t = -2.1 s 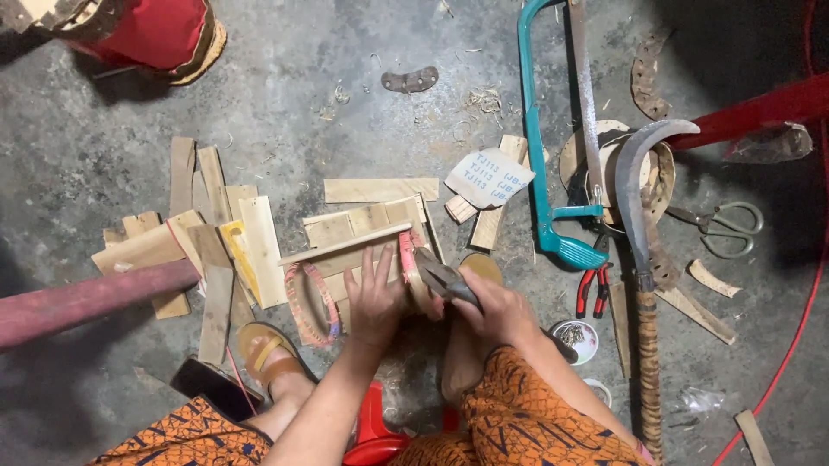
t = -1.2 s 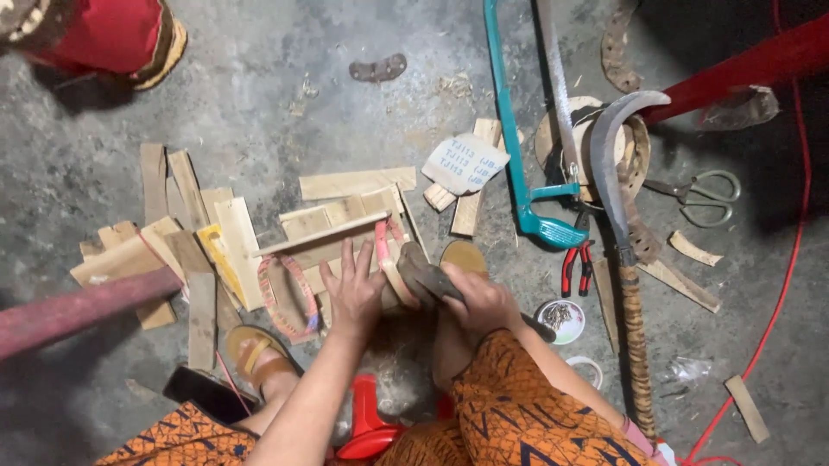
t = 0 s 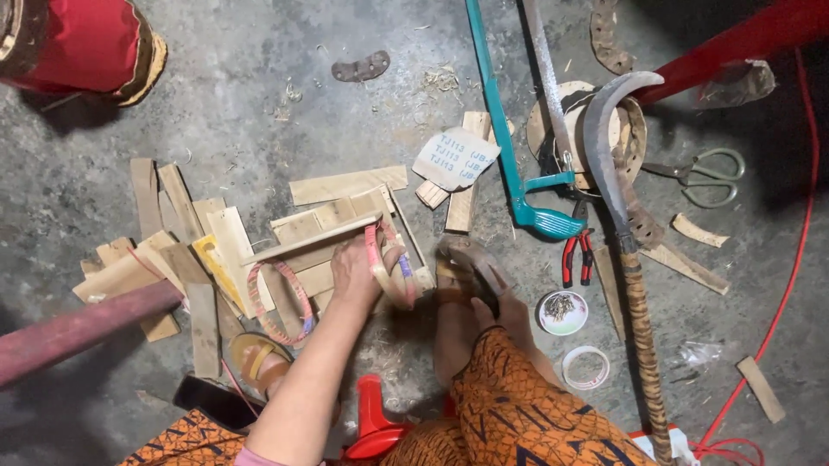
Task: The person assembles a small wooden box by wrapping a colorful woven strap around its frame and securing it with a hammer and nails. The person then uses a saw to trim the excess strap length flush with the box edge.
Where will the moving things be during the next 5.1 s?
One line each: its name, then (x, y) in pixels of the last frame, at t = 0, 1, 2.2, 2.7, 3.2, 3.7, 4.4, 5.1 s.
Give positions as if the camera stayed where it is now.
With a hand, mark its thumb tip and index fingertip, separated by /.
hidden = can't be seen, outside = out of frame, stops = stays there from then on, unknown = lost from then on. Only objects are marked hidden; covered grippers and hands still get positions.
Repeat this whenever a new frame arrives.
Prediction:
claw hammer with black handle: (492, 291) (514, 282) (493, 283) stops
wooden slat frame with two colorful hoops: (329, 261) (323, 275) (296, 282) (288, 285) (298, 283) (325, 268) (331, 282) (342, 287)
small white bowl of nails: (562, 312) (562, 312) (535, 309) (541, 295) (531, 253) stops
left hand: (401, 252)/(376, 254) (231, 353)/(235, 354) (285, 300)/(282, 308) (279, 306)/(273, 314) (277, 293)/(276, 305) (278, 287)/(274, 287) (286, 303)/(270, 289) (290, 311)/(284, 305)
right hand: (466, 304)/(479, 282) (493, 264)/(487, 246) (538, 293)/(562, 276) (563, 305)/(565, 296) (516, 272)/(522, 253) (392, 286)/(407, 261) (398, 273)/(388, 258) (411, 257)/(396, 242)

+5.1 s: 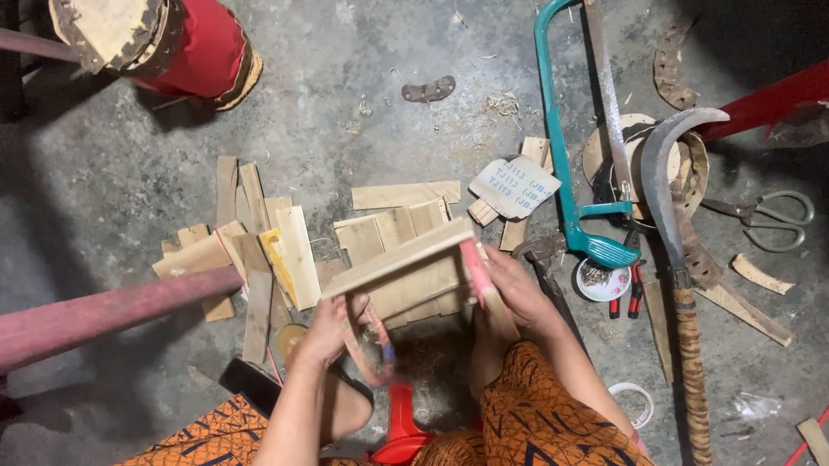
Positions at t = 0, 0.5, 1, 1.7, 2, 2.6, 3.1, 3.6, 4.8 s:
claw hammer with black handle: (553, 290) (553, 290) (553, 290) (553, 290) (552, 285) (551, 307) (526, 307) (518, 314) (511, 310)
wooden slat frame with two colorful hoops: (408, 282) (398, 299) (394, 287) (393, 259) (394, 277) (394, 276) (393, 273) (392, 277) (386, 276)
left hand: (361, 297)/(356, 291) (356, 309)/(349, 295) (364, 302)/(360, 303) (436, 283)/(440, 279) (436, 292)/(438, 281) (442, 284)/(436, 278) (439, 284)/(436, 274) (436, 284)/(432, 267) (428, 281)/(424, 269)
right hand: (482, 261)/(467, 245) (465, 274)/(455, 250) (456, 274)/(456, 259) (509, 263)/(502, 249) (551, 292)/(562, 269) (536, 320)/(549, 289) (510, 319)/(512, 277) (503, 328)/(507, 286) (514, 309)/(495, 300)

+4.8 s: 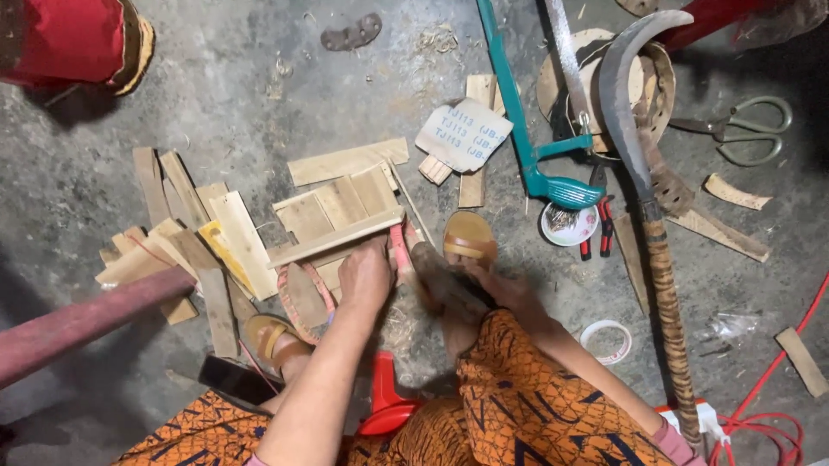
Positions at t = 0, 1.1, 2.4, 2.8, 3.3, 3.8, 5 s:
claw hammer with black handle: (471, 287) (471, 281) (463, 278) (465, 279) (467, 287) (606, 209) (632, 224)
wooden slat frame with two colorful hoops: (347, 265) (343, 261) (342, 258) (343, 257) (342, 256) (347, 263) (364, 258)
left hand: (392, 263)/(387, 252) (389, 253)/(389, 248) (388, 250)/(387, 250) (391, 249)/(388, 253) (391, 247)/(387, 254) (376, 250)/(369, 240) (304, 266)/(314, 266)
right hand: (476, 285)/(456, 278) (460, 293)/(460, 253) (459, 298)/(457, 254) (453, 300)/(455, 256) (473, 300)/(457, 273) (596, 221)/(624, 194) (424, 252)/(439, 249)

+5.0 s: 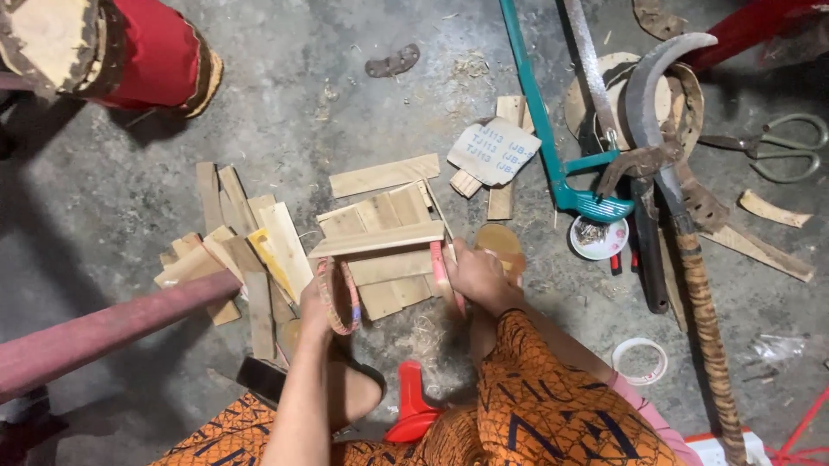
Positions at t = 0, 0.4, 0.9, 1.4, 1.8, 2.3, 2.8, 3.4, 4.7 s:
wooden slat frame with two colorful hoops: (386, 265) (404, 274) (385, 272) (366, 301) (350, 349) (338, 375) (385, 383) (383, 323) (385, 307)
left hand: (329, 272)/(338, 273) (351, 286)/(345, 282) (373, 364)/(351, 290) (361, 332)/(321, 297) (362, 395)/(364, 380) (277, 459)/(299, 328) (372, 438)/(383, 379) (340, 349)/(329, 336) (404, 316)/(404, 287)
right hand: (444, 261)/(457, 258) (443, 266)/(449, 255) (460, 252)/(446, 250) (444, 348)/(413, 237) (419, 345)/(379, 290) (411, 347)/(377, 268) (455, 309)/(423, 245) (484, 318)/(450, 240) (438, 266)/(438, 245)

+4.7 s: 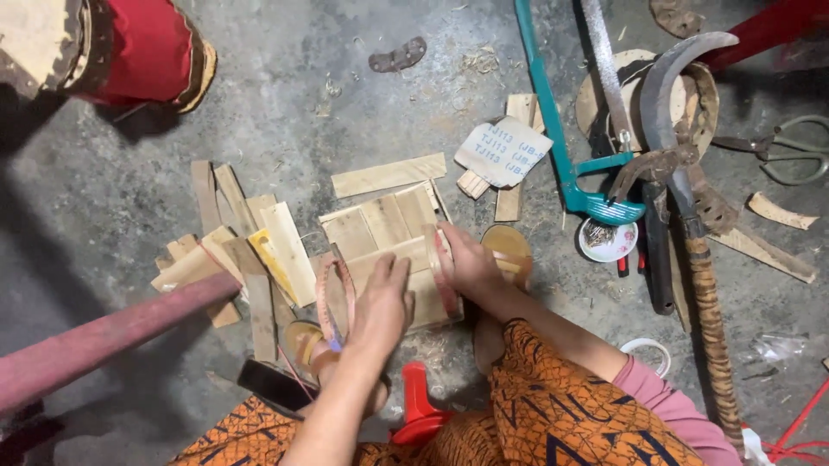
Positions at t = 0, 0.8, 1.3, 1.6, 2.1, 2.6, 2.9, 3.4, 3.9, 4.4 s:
claw hammer with black handle: (657, 225) (657, 225) (657, 225) (657, 225) (657, 225) (657, 225) (657, 225) (657, 225) (657, 225) (678, 193)
wooden slat frame with two colorful hoops: (386, 282) (382, 262) (369, 261) (373, 248) (376, 248) (373, 253) (372, 253) (374, 243) (370, 241) (376, 246)
left hand: (406, 291)/(406, 263) (398, 303)/(414, 272) (422, 313)/(423, 249) (416, 302)/(414, 246) (412, 255)/(418, 222) (415, 268)/(402, 210) (429, 299)/(407, 217) (418, 298)/(407, 229) (423, 303)/(405, 229) (423, 307)/(414, 229)
right hand: (440, 243)/(438, 223) (434, 224)/(427, 209) (431, 226)/(413, 206) (446, 230)/(429, 216) (439, 277)/(457, 273) (444, 276)/(454, 270) (444, 272)/(453, 265) (482, 257)/(475, 221) (685, 215)/(699, 195) (677, 229)/(694, 191)

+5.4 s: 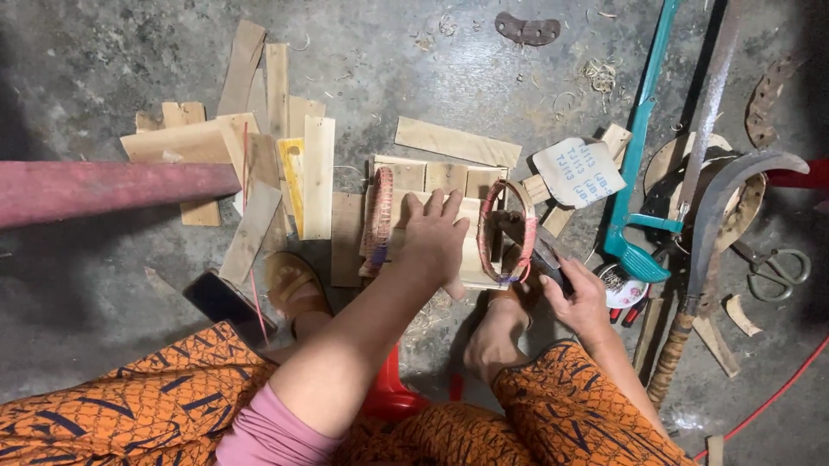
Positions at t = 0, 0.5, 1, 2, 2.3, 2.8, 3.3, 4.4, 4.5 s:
claw hammer with black handle: (551, 263) (570, 266) (556, 267) (526, 270) (528, 275) (527, 265) (525, 272) stops
right hand: (542, 277)/(551, 255) (555, 277)/(564, 247) (563, 266)/(562, 235) (540, 259)/(540, 236) (548, 273)/(546, 245) (536, 253)/(528, 229) (540, 263)/(536, 242) (536, 259)/(534, 235) (533, 261)/(532, 236)

